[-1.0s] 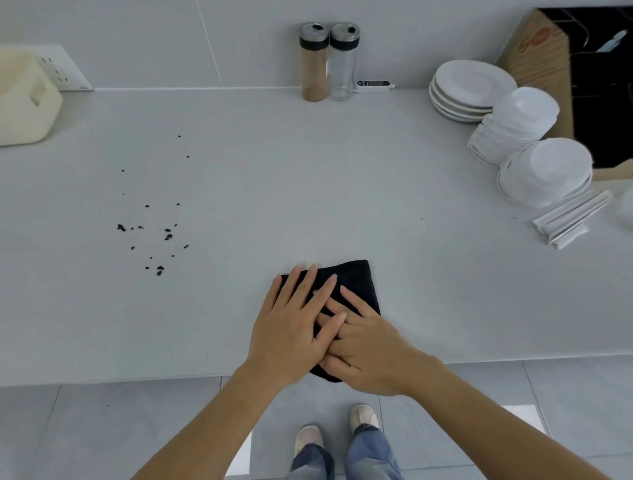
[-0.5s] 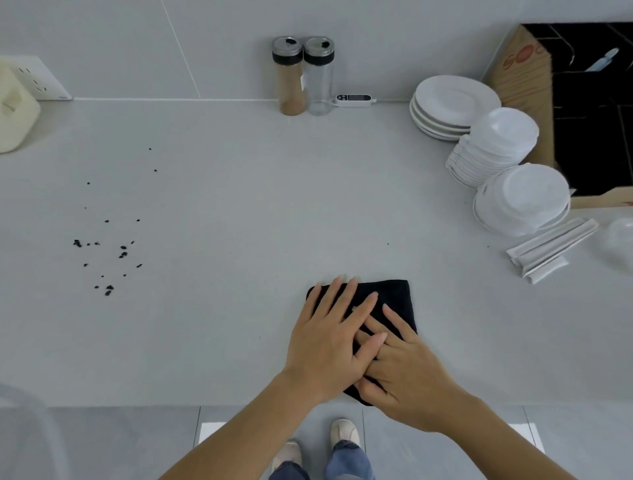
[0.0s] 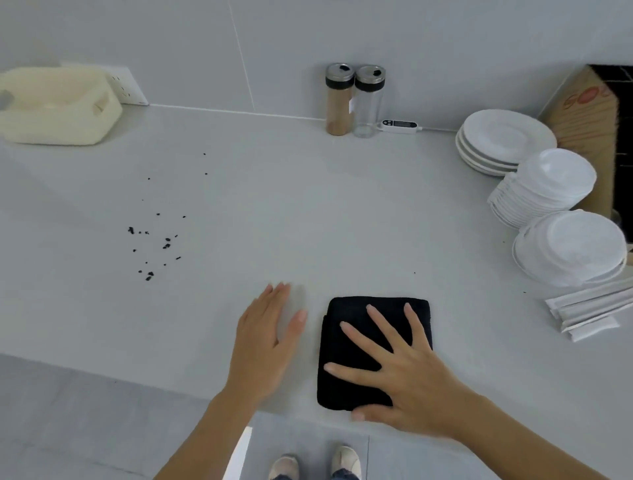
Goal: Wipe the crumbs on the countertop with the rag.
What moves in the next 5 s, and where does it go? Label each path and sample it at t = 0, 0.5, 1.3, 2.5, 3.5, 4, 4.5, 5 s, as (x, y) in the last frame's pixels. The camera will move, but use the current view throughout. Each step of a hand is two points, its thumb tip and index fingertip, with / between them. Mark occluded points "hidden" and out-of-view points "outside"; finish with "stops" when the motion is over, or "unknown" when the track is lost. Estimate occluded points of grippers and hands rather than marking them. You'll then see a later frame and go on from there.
black rag: (374, 351) (313, 278) (318, 216) (202, 150) (144, 165) (137, 181) (118, 240) (200, 167)
dark crumbs: (156, 242) (156, 242) (156, 242) (156, 242) (156, 242) (156, 242) (146, 275) (145, 256)
left hand: (304, 311)/(288, 277) (195, 290)/(191, 266) (132, 230)/(146, 219) (77, 249)/(65, 237) (56, 237)/(48, 228) (43, 228)/(36, 220) (61, 240)/(58, 231) (37, 250)/(33, 237)
right hand: (347, 409)/(327, 357) (267, 298)/(278, 281) (326, 189)/(317, 189) (172, 146)/(190, 142) (141, 147)/(129, 153) (106, 188)/(115, 171) (99, 256)/(98, 254) (195, 150)/(189, 156)

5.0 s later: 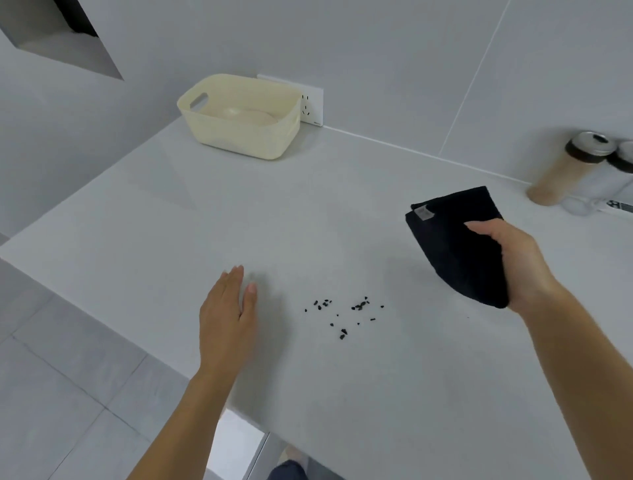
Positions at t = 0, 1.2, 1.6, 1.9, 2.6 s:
black rag: (462, 243) (306, 338) (312, 354) (323, 359) (533, 442)
left hand: (250, 284)/(239, 264) (236, 300)/(235, 275) (258, 308)/(252, 275) (306, 336)/(310, 305) (535, 418)/(508, 377)
right hand: (463, 224)/(448, 226) (288, 376)/(281, 385) (258, 340)/(281, 303) (283, 356)/(299, 320) (483, 424)/(490, 377)

